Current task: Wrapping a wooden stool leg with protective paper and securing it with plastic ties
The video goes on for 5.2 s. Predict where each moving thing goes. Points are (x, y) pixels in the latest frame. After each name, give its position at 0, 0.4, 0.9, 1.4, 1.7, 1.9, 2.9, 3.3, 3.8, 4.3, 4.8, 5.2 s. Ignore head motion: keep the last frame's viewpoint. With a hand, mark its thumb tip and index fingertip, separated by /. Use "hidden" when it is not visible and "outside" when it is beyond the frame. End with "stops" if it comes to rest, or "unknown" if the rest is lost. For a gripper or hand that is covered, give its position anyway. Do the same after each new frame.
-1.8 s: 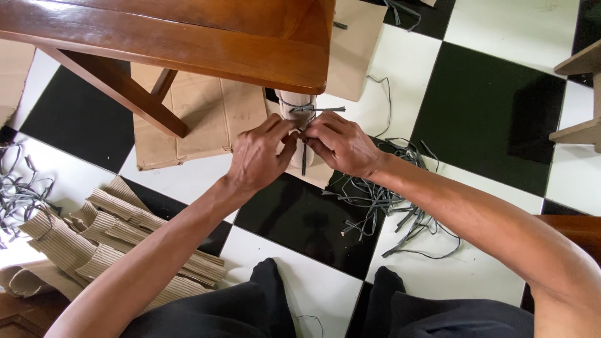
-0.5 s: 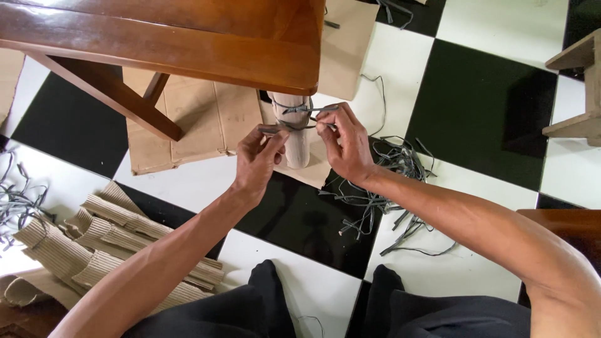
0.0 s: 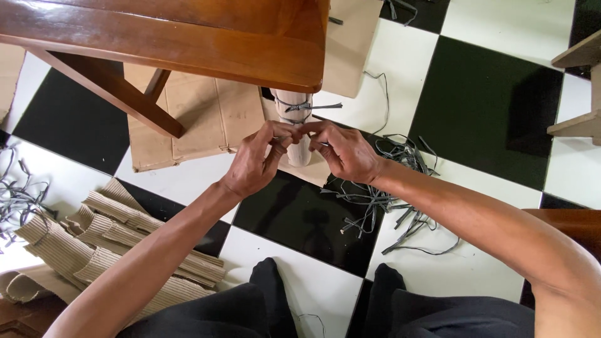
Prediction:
dark grey plastic tie: (299, 125) (296, 122) (295, 123) (296, 118) (293, 119) (291, 119) (305, 128) (297, 134) (303, 142) (303, 135) (304, 131) (305, 128)
left hand: (294, 139)/(292, 137) (281, 137)/(274, 143) (280, 131)/(276, 136) (280, 129)/(277, 133) (280, 127)/(278, 133) (279, 124)/(277, 131) (301, 143)/(301, 141) (298, 139)/(296, 137) (305, 146)/(302, 141) (304, 138)/(299, 134) (308, 137)/(304, 136) (309, 136)/(308, 136)
right hand: (317, 137)/(319, 144) (321, 129)/(324, 135) (319, 129)/(324, 133) (315, 121)/(316, 112) (308, 117)/(315, 116) (307, 117)/(310, 117) (319, 137)/(310, 149) (306, 160)/(296, 161) (310, 152)/(304, 148) (309, 142)/(309, 135) (317, 133)/(315, 132) (313, 128)/(313, 127)

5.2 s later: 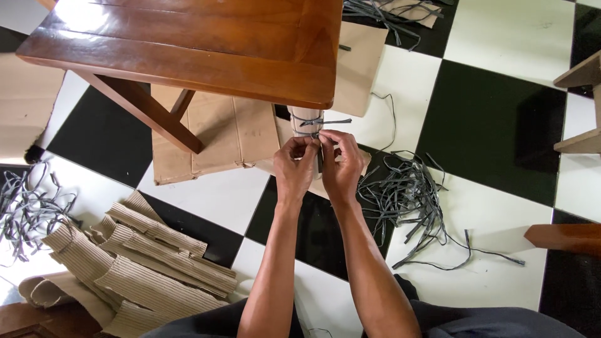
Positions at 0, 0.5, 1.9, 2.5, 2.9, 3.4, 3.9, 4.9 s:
left hand: (317, 142)/(315, 143) (309, 139)/(311, 144) (311, 141)/(310, 143) (304, 140)/(303, 140) (303, 139)/(301, 140) (296, 158)/(292, 160) (298, 164)/(294, 164) (296, 166)/(293, 165)
right hand: (321, 134)/(321, 133) (316, 143)/(311, 133) (323, 133)/(321, 138) (330, 131)/(327, 134) (339, 129)/(334, 132) (334, 188)/(333, 185) (341, 195)/(350, 187) (338, 184)/(344, 174)

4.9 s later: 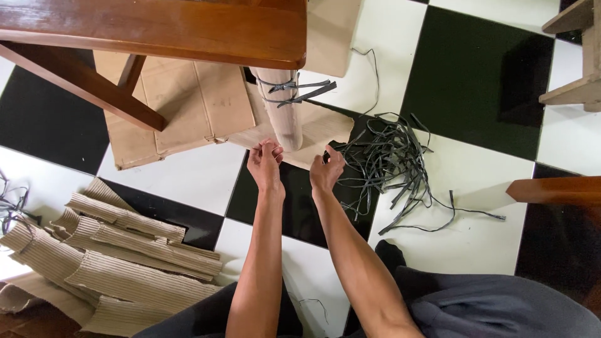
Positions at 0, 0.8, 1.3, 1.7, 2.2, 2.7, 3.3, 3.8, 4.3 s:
dark grey plastic tie: hidden (332, 148) (340, 148) (332, 133) (308, 104) (284, 101) (253, 96) (253, 105) (262, 118)
left hand: (273, 142)/(270, 142) (273, 143)/(270, 143) (273, 145)/(269, 145) (270, 144)/(267, 144) (251, 90)/(255, 96) (264, 65)/(271, 60) (241, 105)/(225, 96) (247, 110)/(242, 106) (256, 127)/(254, 127)
right hand: (321, 158)/(327, 147) (319, 160)/(327, 147) (335, 143)/(344, 136) (339, 128)/(340, 131) (302, 82)/(306, 75) (295, 70)/(293, 66) (305, 92)/(297, 83) (310, 100)/(305, 102) (308, 121)/(302, 127)

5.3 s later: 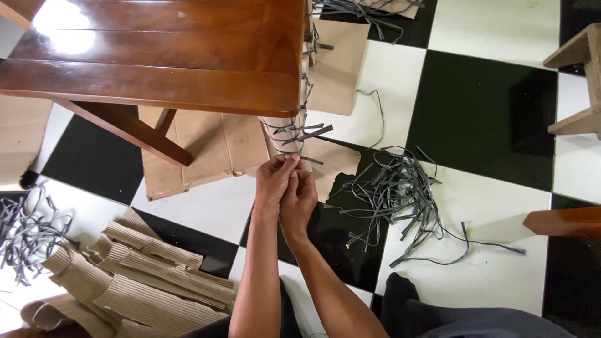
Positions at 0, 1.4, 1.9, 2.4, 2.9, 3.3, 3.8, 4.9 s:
right hand: (297, 174)/(290, 178) (306, 144)/(310, 144) (304, 152)/(304, 156) (308, 153)/(309, 152) (314, 154)/(311, 152) (309, 151)/(309, 154) (311, 148)/(308, 153) (326, 131)/(323, 130)

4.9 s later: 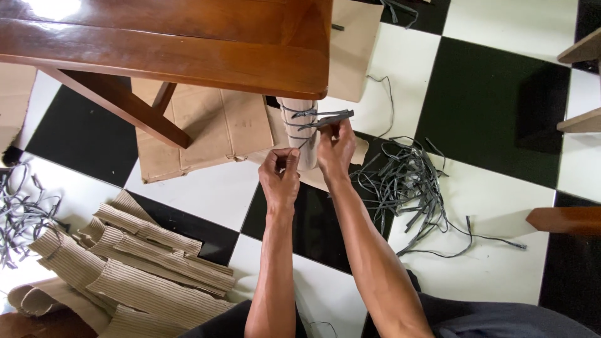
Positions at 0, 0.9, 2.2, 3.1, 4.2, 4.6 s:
left hand: (296, 153)/(297, 154) (303, 144)/(303, 141) (294, 141)/(299, 141) (305, 135)/(299, 139) (310, 141)/(307, 140) (310, 141)/(308, 139)
right hand: (329, 124)/(326, 123) (329, 132)/(324, 138) (319, 131)/(319, 127) (318, 133)/(315, 136) (312, 150)/(317, 146) (316, 138)/(316, 131)

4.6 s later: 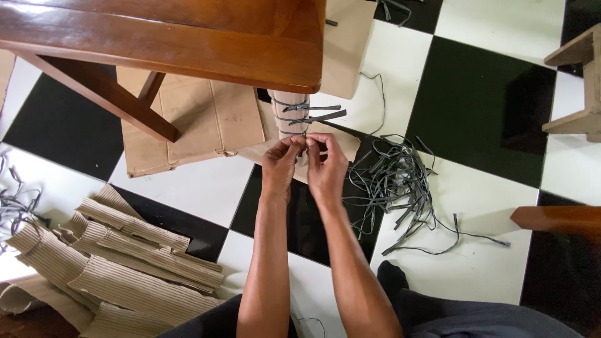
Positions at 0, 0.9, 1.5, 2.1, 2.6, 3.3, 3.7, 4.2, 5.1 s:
left hand: (304, 140)/(303, 139) (307, 143)/(308, 142) (302, 143)/(307, 142) (300, 142)/(303, 145) (302, 143)/(302, 138) (305, 140)/(305, 142) (303, 139)/(302, 141) (310, 136)/(313, 140) (316, 160)/(317, 165)
right hand: (311, 138)/(311, 131) (312, 133)/(313, 135) (309, 137)/(306, 135) (304, 147)/(303, 139) (309, 139)/(306, 137) (312, 133)/(309, 136) (323, 132)/(318, 133) (324, 135)/(321, 138) (338, 161)/(334, 160)

